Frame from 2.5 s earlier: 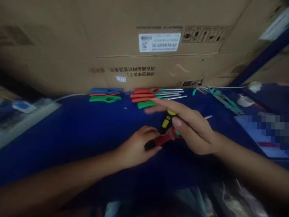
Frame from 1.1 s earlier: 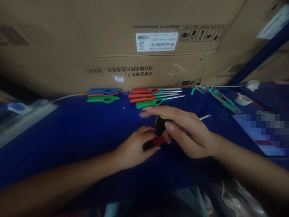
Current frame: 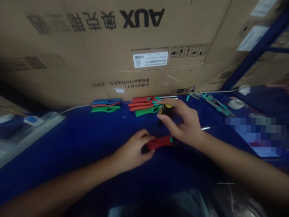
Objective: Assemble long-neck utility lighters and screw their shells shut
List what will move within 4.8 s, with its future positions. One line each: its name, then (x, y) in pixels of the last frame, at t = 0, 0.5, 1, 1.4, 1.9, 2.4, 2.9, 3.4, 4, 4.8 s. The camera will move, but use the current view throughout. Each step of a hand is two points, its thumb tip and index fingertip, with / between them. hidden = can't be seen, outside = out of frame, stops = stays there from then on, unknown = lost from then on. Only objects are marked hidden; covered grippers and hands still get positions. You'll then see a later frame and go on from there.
black and yellow screwdriver: (166, 110) hidden hidden hidden hidden hidden hidden (192, 113) stops
red long-neck lighter: (163, 142) (144, 108) stops
green lighter shell cover half: (106, 108) (106, 108) (106, 108) (106, 108) (106, 108) (111, 108) (104, 132) (144, 136) (148, 130) (148, 130)
green lighter shell base half: (106, 110) (106, 110) (106, 110) (106, 110) (106, 110) (111, 109) (104, 134) (146, 142) (149, 133) (153, 143)
left hand: (153, 150)/(158, 140) (134, 112)/(139, 106) (138, 103)/(139, 100) (146, 112)/(149, 104) (145, 113)/(148, 102) (112, 110)/(114, 107) (107, 135)/(108, 135) (145, 141)/(150, 131) (141, 134)/(143, 126) (142, 134)/(143, 127)
right hand: (159, 117)/(158, 104) (189, 109)/(184, 107) (182, 119)/(181, 113) (178, 119)/(178, 111) (184, 116)/(179, 110) (181, 117)/(177, 111) (165, 119)/(165, 117) (159, 145)/(157, 145) (163, 136)/(165, 134) (165, 138)/(172, 139)

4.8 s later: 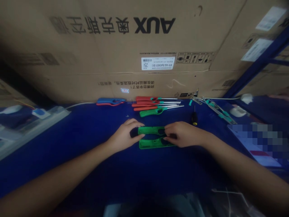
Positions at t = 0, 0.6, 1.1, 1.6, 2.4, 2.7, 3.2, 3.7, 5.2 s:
green lighter shell cover half: (151, 130) (147, 126) stops
green lighter shell base half: (155, 143) (157, 142) (151, 141) (151, 141) (146, 137) stops
metal lighter neck with wires: hidden hidden (211, 101) (197, 102) (167, 126) (168, 127) (167, 132) (166, 134) (164, 136)
left hand: (144, 134)/(145, 127) (144, 141)/(151, 137) (135, 138)/(148, 134) (144, 141)/(147, 136) (138, 128)/(133, 128) (139, 128)/(138, 126) (144, 133)/(144, 133) (145, 135)/(146, 134) (146, 136)/(147, 134)
right hand: (166, 139)/(174, 141) (208, 111)/(211, 108) (208, 104)/(210, 101) (187, 102)/(190, 103) (164, 128)/(165, 128) (165, 129)/(166, 129) (167, 133)/(165, 135) (166, 134)/(161, 136) (171, 136)/(170, 141)

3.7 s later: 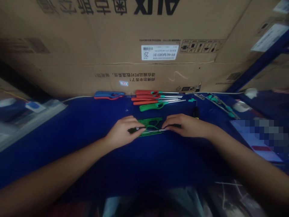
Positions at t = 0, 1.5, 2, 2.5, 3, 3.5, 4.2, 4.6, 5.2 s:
left hand: (145, 129)/(146, 128) (146, 131)/(147, 129) (146, 132)/(146, 129) (146, 132)/(147, 130) (144, 131)/(146, 128) (144, 130)/(149, 128) (143, 130)/(146, 130) (144, 132)/(144, 133) (144, 136)/(143, 133)
right hand: (167, 128)/(162, 131) (171, 131)/(170, 136) (172, 132)/(171, 137) (173, 134)/(171, 139) (159, 135)/(155, 132) (160, 134)/(158, 132) (158, 129)/(161, 130) stops

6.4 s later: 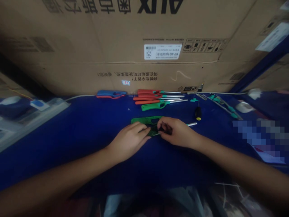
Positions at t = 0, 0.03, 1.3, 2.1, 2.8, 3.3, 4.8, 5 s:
left hand: (150, 137)/(151, 131) (150, 137)/(151, 131) (150, 137)/(155, 134) (150, 137)/(154, 136) stops

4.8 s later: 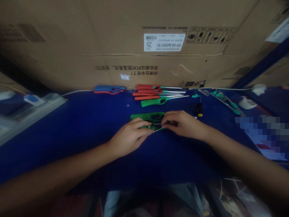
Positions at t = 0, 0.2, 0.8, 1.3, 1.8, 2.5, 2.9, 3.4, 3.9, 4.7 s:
metal lighter neck with wires: (174, 124) (174, 124) (173, 124) (178, 125) (182, 127) (179, 128) (178, 129) hidden hidden (179, 127)
small teal trigger: (195, 96) (195, 96) (195, 96) (195, 96) (194, 97) (169, 118) (167, 118) (157, 128) (158, 128) (155, 130)
left hand: (150, 134)/(155, 133) (150, 134)/(155, 134) (151, 134)/(156, 133) (149, 132)/(155, 131) (147, 133)/(157, 134) (152, 134)/(154, 128) stops
right hand: (164, 126)/(162, 127) (164, 127)/(162, 127) (164, 127)/(162, 128) (166, 126)/(163, 126) (194, 101)/(190, 98) (170, 118)/(172, 117) (171, 121)/(172, 122) (164, 129)/(162, 131) (169, 128)/(167, 130) (162, 130)/(163, 132)

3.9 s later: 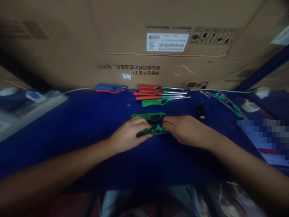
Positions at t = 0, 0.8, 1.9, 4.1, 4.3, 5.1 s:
metal lighter neck with wires: hidden (179, 129) (180, 128) (182, 129) (183, 129) (192, 126)
small metal lighter part: (206, 94) (206, 94) (206, 94) (205, 96) (206, 96) (145, 119)
left hand: (151, 135)/(154, 130) (151, 136)/(153, 128) (151, 136)/(155, 126) (146, 135)/(157, 127) (147, 135)/(158, 127) (149, 121)/(151, 120)
right hand: (169, 129)/(167, 131) (163, 131)/(163, 132) (163, 132)/(163, 135) (201, 99)/(201, 96) (205, 100)/(205, 94) (157, 134)/(151, 129)

